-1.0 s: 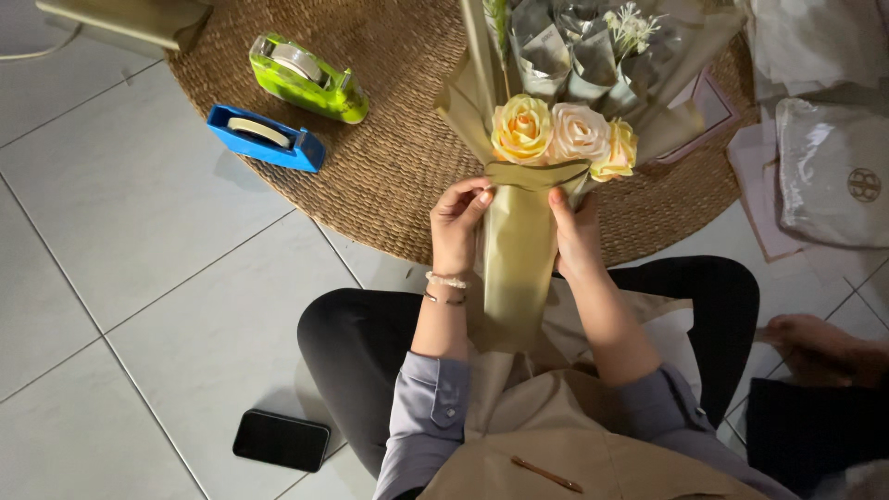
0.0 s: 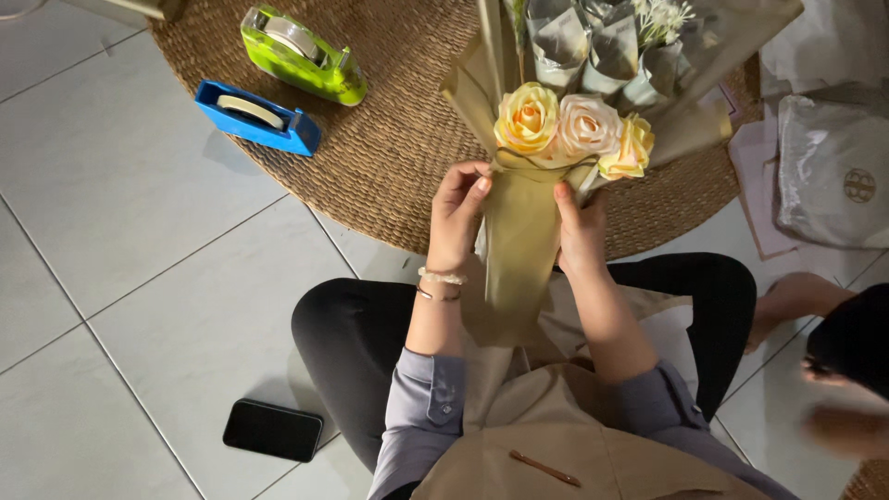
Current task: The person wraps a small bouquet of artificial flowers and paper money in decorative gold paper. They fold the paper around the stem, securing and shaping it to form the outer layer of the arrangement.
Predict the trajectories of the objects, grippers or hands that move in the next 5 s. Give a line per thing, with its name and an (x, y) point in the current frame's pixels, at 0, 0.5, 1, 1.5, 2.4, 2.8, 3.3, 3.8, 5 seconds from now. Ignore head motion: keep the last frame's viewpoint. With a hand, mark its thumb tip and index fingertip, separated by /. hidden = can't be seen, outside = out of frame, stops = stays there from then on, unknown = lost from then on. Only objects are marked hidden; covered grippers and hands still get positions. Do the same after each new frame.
bouquet of artificial roses and paper money: (590, 86) (577, 89) (602, 89) (597, 94) (605, 102) (598, 104) (594, 97) (552, 108) (587, 99)
folded gold wrapping paper sheet: (520, 250) (517, 253) (527, 253) (530, 252) (532, 260) (533, 265) (531, 253) (520, 253) (525, 246)
left hand: (491, 187)/(491, 177) (479, 186)/(491, 193) (495, 189)/(482, 184) (502, 187)/(495, 186) (508, 200)/(500, 169) (508, 202)/(497, 166) (506, 188)/(499, 165) (525, 189)/(497, 178) (519, 192)/(497, 192)
right hand: (548, 177)/(578, 169) (543, 193)/(578, 176) (553, 192)/(591, 170) (549, 192)/(576, 188) (548, 197)/(574, 184) (547, 204)/(573, 190) (542, 188)/(571, 179) (520, 192)/(556, 171) (544, 186)/(575, 177)

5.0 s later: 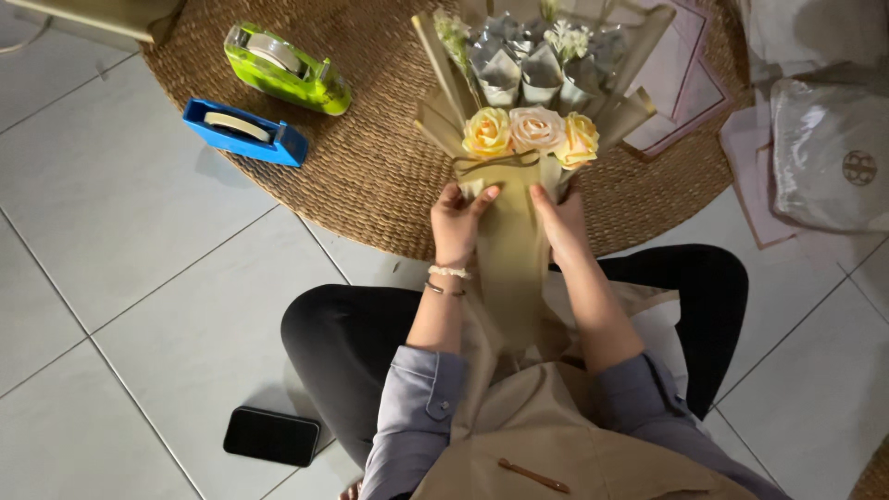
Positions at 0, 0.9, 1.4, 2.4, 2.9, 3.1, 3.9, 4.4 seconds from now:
bouquet of artificial roses and paper money: (535, 104) (554, 121) stops
folded gold wrapping paper sheet: (510, 247) (472, 231) (494, 239) (501, 240) (508, 233) (518, 231) (527, 234) (524, 226)
left hand: (500, 194)/(480, 196) (443, 190)/(433, 192) (471, 206)/(462, 197) (452, 226)/(433, 218) (515, 225)/(435, 202) (520, 222)/(422, 196) (491, 248)/(428, 203) (438, 243)/(416, 203)
right hand: (523, 187)/(557, 176) (543, 164)/(551, 160) (508, 261)/(527, 222) (505, 272)/(526, 224) (539, 257)/(552, 221) (550, 255)/(563, 219) (572, 271)/(587, 227) (604, 250)/(613, 217)

